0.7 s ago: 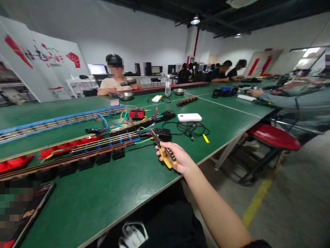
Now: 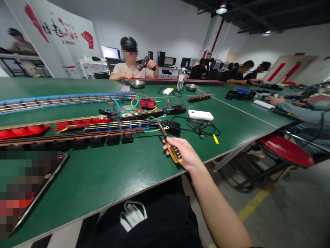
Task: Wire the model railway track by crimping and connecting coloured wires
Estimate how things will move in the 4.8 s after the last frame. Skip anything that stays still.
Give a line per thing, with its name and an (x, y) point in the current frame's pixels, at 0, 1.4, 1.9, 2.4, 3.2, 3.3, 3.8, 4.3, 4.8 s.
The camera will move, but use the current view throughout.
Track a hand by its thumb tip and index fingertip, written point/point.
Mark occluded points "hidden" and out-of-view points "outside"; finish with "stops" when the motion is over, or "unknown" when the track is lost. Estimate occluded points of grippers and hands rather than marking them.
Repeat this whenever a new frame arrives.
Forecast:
yellow and black handled pliers: (171, 145) (173, 152) (168, 151) (165, 148) (158, 141) (157, 141) (159, 144) (162, 146) (165, 144)
right hand: (167, 139)/(163, 143) (168, 144)/(165, 149) (168, 143)/(166, 147) (159, 142)/(160, 149) (156, 151)/(160, 143) (156, 152)/(159, 142) (158, 156)/(156, 142) (160, 152)/(155, 145) (165, 144)/(160, 141)

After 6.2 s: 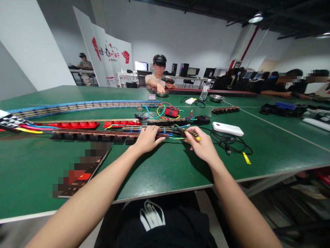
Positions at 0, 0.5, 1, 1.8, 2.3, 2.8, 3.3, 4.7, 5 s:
right hand: (186, 134)/(186, 134) (187, 133)/(186, 131) (189, 132)/(186, 131) (186, 134)/(184, 130) (184, 141)/(180, 134) (183, 144)/(178, 137) (189, 134)/(186, 128) (199, 129)/(197, 128) (197, 130)/(195, 128)

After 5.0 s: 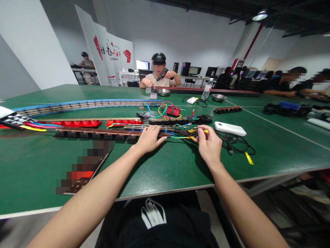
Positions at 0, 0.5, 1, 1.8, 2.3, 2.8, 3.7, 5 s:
yellow and black handled pliers: (193, 134) (190, 134) (190, 135) (185, 139) (181, 141) (178, 140) (178, 141) (183, 140)
right hand: (200, 129)/(198, 127) (191, 135)/(190, 129) (188, 138)/(189, 127) (184, 142)/(179, 131) (182, 147)/(173, 136) (183, 150)/(169, 143) (181, 151)/(172, 144) (178, 150)/(184, 134)

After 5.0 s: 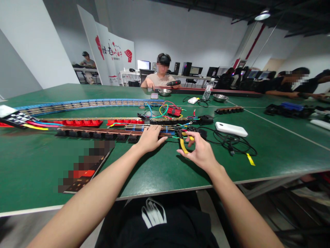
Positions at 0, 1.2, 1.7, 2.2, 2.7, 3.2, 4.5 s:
yellow and black handled pliers: (184, 140) (187, 137) (198, 124) (203, 106) (208, 114) (205, 116) (204, 117)
left hand: (167, 137)/(163, 130) (167, 137)/(163, 130) (166, 137)/(163, 131) (166, 137)/(163, 131) (166, 137)/(163, 130) (167, 137)/(164, 130) (170, 127)/(161, 122)
right hand: (179, 150)/(185, 134) (187, 144)/(187, 130) (201, 130)/(208, 115) (205, 110)/(210, 98) (209, 119)/(211, 108) (204, 118)/(206, 109) (205, 118)/(203, 112)

